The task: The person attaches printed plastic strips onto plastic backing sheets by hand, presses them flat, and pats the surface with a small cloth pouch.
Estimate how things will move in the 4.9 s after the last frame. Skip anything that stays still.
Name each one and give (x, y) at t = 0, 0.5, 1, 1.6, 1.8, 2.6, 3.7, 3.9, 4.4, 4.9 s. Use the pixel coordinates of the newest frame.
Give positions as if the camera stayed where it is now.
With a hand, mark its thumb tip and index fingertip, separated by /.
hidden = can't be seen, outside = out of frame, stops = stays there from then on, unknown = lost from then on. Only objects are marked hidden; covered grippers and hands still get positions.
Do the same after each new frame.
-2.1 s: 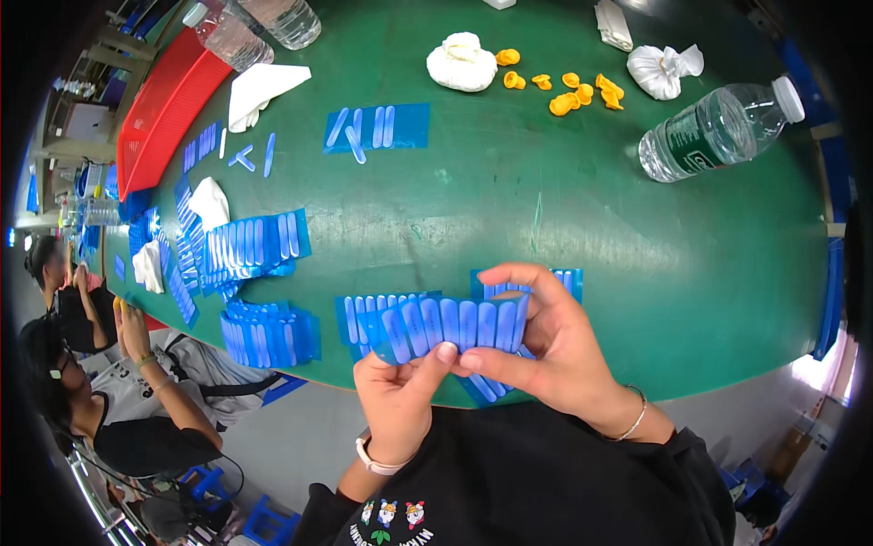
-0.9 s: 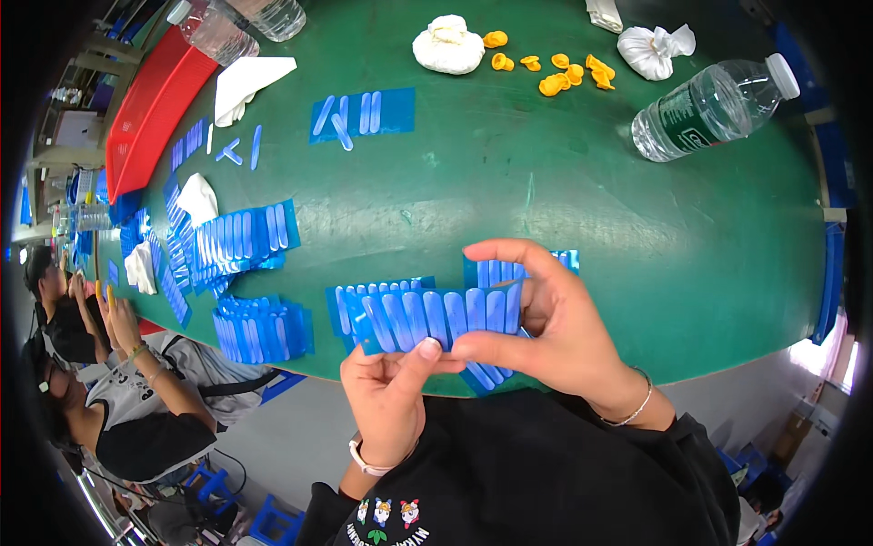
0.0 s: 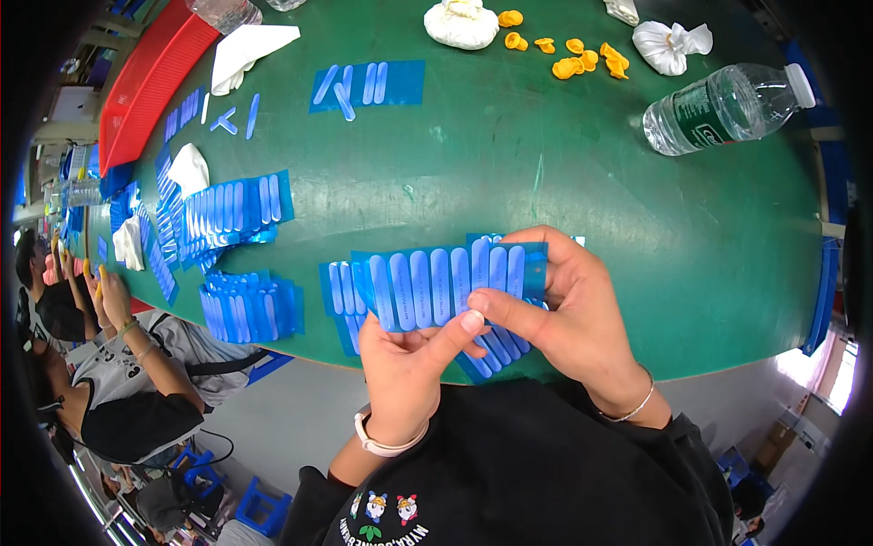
left hand: (471, 319)/(451, 292) (465, 315)/(455, 292) (470, 321)/(462, 298) (469, 312)/(468, 298) (469, 315)/(468, 302) (476, 320)/(466, 300) (476, 320)/(482, 320) (475, 322)/(481, 328) (481, 328)/(479, 319) (481, 330)/(476, 329)
right hand: (482, 300)/(492, 254) (480, 301)/(490, 257) (489, 262)/(482, 261) (488, 259)/(480, 264) (492, 266)/(482, 267) (477, 282)/(477, 280) (498, 295)/(478, 248) (506, 297)/(490, 215) (507, 299)/(491, 213) (497, 283)/(484, 222)

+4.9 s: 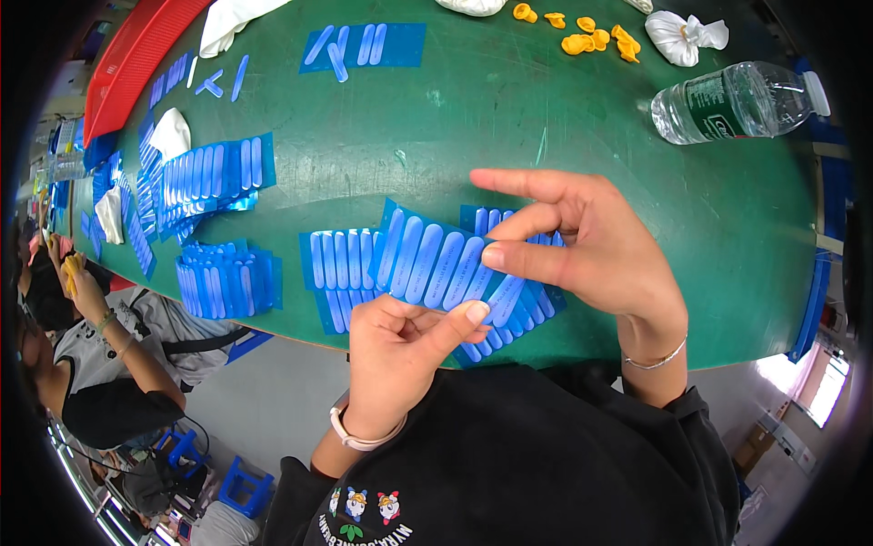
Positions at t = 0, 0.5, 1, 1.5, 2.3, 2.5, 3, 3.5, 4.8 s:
blue backing sheet with strips: (450, 269) (452, 259) (452, 249) (465, 261) (451, 250) (434, 246) (439, 240) (434, 244) (454, 242)
left hand: (478, 310)/(471, 308) (465, 292)/(465, 309) (467, 290)/(449, 286) (456, 292)/(458, 283) (458, 282)/(463, 276) (455, 287)/(463, 277) (469, 281)/(473, 255) (457, 279)/(464, 267) (456, 289)/(461, 283)
right hand: (500, 259)/(487, 193) (516, 260)/(501, 188) (514, 261)/(500, 204) (520, 282)/(492, 215) (511, 266)/(492, 239) (495, 260)/(483, 242) (490, 256)/(469, 218) (498, 240)/(480, 217) (502, 239)/(500, 237)

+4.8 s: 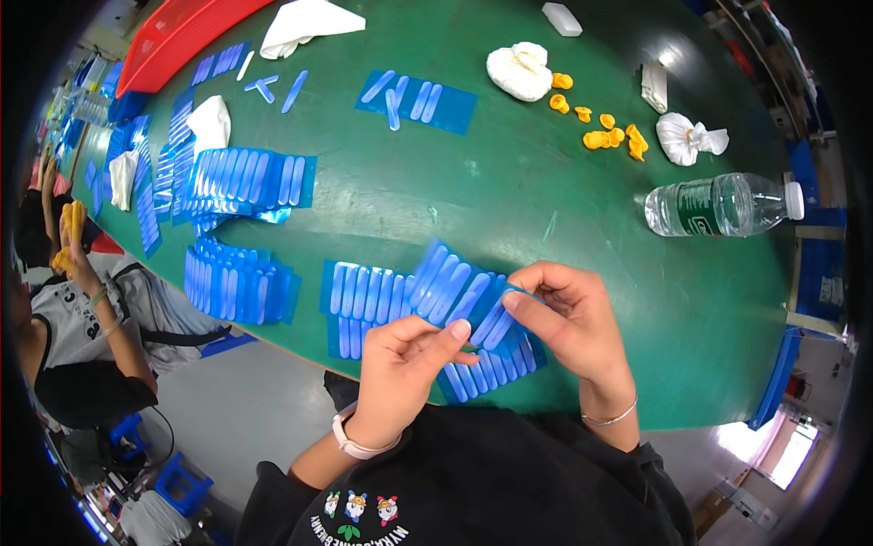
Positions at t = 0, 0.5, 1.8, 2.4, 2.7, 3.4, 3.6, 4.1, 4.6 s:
blue printed plastic strip: hidden hidden (455, 285) (455, 290) (453, 294) (456, 303) (458, 305) (459, 337) (466, 308)
left hand: (462, 335)/(465, 331) (466, 333)/(464, 336) (447, 314)/(454, 343) (467, 335)/(461, 340) (465, 335)/(459, 340) (466, 331)/(446, 356) (468, 334)/(452, 351) (465, 334)/(453, 343) (475, 343)/(466, 320)
right hand: (508, 299)/(506, 298) (496, 319)/(498, 297) (512, 306)/(519, 300) (504, 302)/(509, 293) (512, 298)/(506, 288) (491, 304)/(498, 281) (489, 308)/(487, 271) (500, 332)/(505, 321) (499, 297)/(502, 282)

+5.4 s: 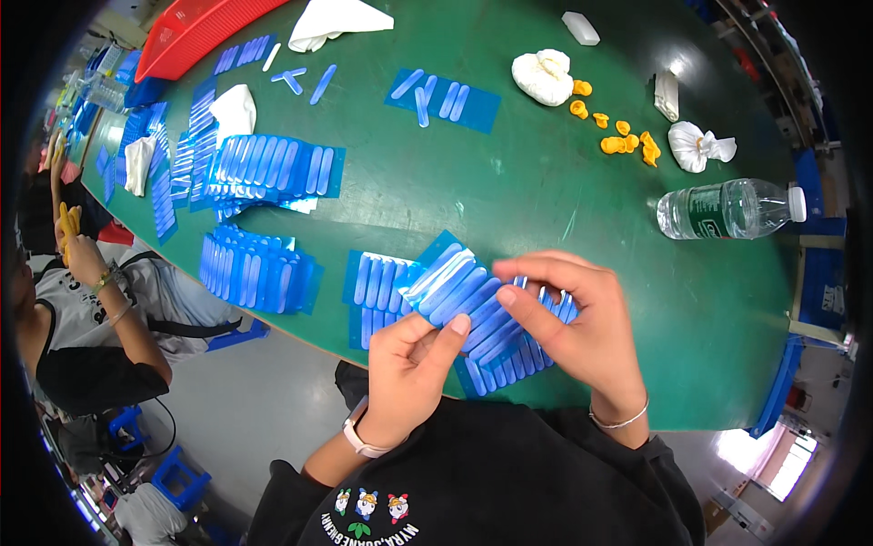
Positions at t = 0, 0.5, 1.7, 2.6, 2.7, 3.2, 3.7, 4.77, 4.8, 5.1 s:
blue backing sheet with strips: (467, 298) (468, 312) (384, 282) (410, 240) (412, 240) (414, 235) (420, 231) stops
white cloth pouch: (543, 76) (543, 76) (543, 76) (543, 76) (543, 76) (543, 76) (544, 60) (141, 167) (145, 166) (138, 171)
left hand: (461, 321)/(464, 328) (468, 337)/(476, 326) (366, 298)/(377, 288) (373, 253)/(362, 218) (380, 251)/(379, 214) (413, 280)/(417, 243) (387, 275)/(374, 227) (125, 173)/(136, 179) (130, 172)/(138, 180) (126, 196)/(118, 202)
right hand: (511, 295)/(512, 270) (506, 321)/(504, 312) (420, 286)/(416, 275) (452, 240)/(458, 205) (452, 239)/(458, 206) (453, 231)/(455, 202) (559, 55)/(557, 37) (508, 230)/(513, 183) (523, 228)/(529, 185) (525, 231)/(530, 204)

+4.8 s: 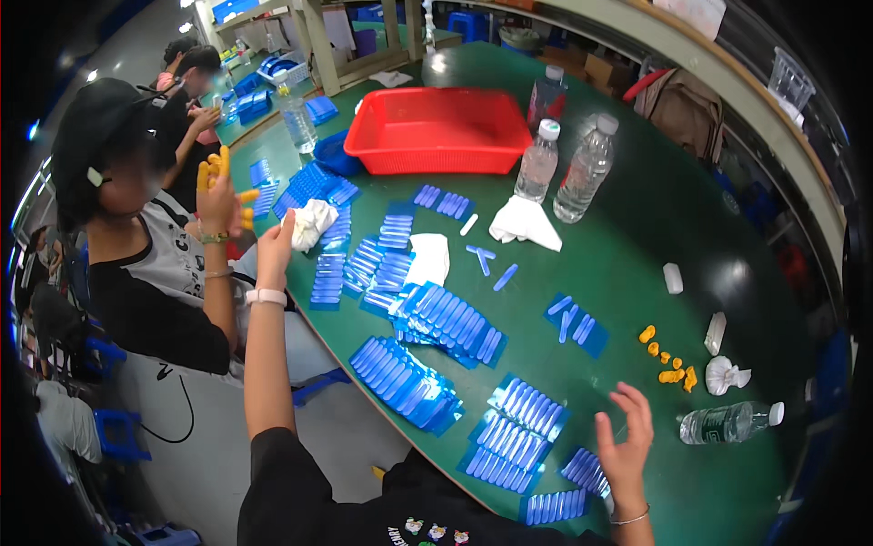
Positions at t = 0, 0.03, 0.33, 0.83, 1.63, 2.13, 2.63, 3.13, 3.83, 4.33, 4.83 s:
blue backing sheet with strips: (529, 407) (529, 407) (529, 407) (529, 407) (541, 404) (550, 406) (548, 394) (563, 429) (562, 447) (562, 448) (565, 456)
blue printed plastic strip: hidden hidden hidden (552, 421) (581, 403) (582, 399) (617, 407) (616, 397) (613, 408) stops
left hand: (300, 217)/(302, 227) (303, 219)/(301, 228) (300, 243)/(286, 238) (508, 430)/(525, 410) (521, 432)/(531, 401) (536, 417)/(546, 382) (545, 411)/(543, 388) (580, 437)/(583, 419) (550, 460)/(557, 453) unknown
right hand: (592, 424)/(606, 398) (599, 425)/(613, 400) (598, 426)/(607, 411) (558, 441)/(562, 419) (572, 415)/(579, 394) (580, 417)/(595, 389) (614, 412)/(618, 404) (604, 439)/(635, 388) (594, 453)/(628, 406) (585, 459)/(624, 409) (586, 462)/(630, 412)

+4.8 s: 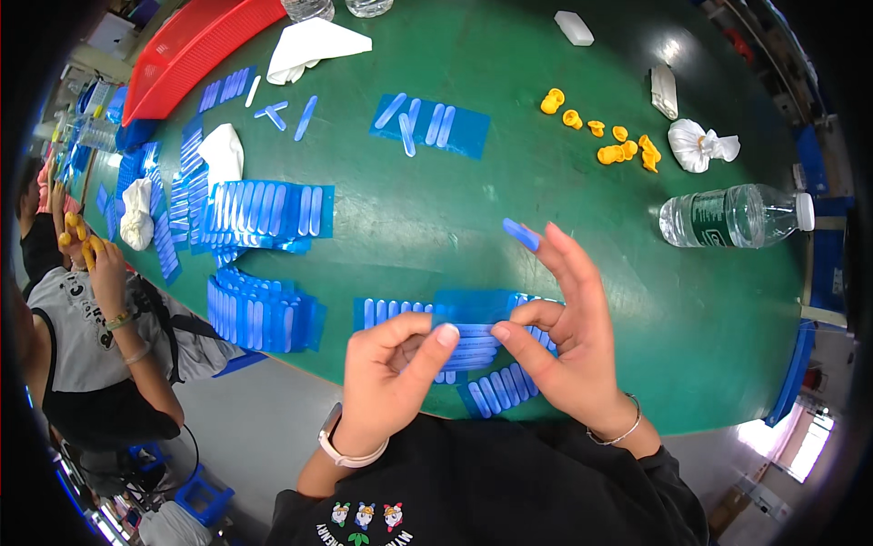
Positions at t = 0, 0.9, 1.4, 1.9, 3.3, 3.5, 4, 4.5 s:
blue backing sheet with strips: (471, 332) (471, 343) (454, 347) (475, 345) (472, 354) (482, 358) (479, 354) (479, 347)
blue printed plastic strip: (521, 233) (510, 261) (516, 293) (594, 309) (476, 347) (482, 352) (475, 348) (475, 341)
left hand: (452, 335)/(458, 329) (442, 336)/(444, 346) (396, 342)/(418, 335) (426, 349)/(451, 342) (444, 360)/(451, 356) (456, 360)/(460, 354) (449, 348)/(449, 359) (446, 343)/(449, 353)
right hand: (506, 335)/(550, 229) (512, 347)/(565, 234) (543, 337)/(545, 259) (595, 313)/(610, 288) (512, 340)/(547, 290) (511, 349)/(510, 343) (502, 347)/(499, 343) (504, 336)/(503, 343)

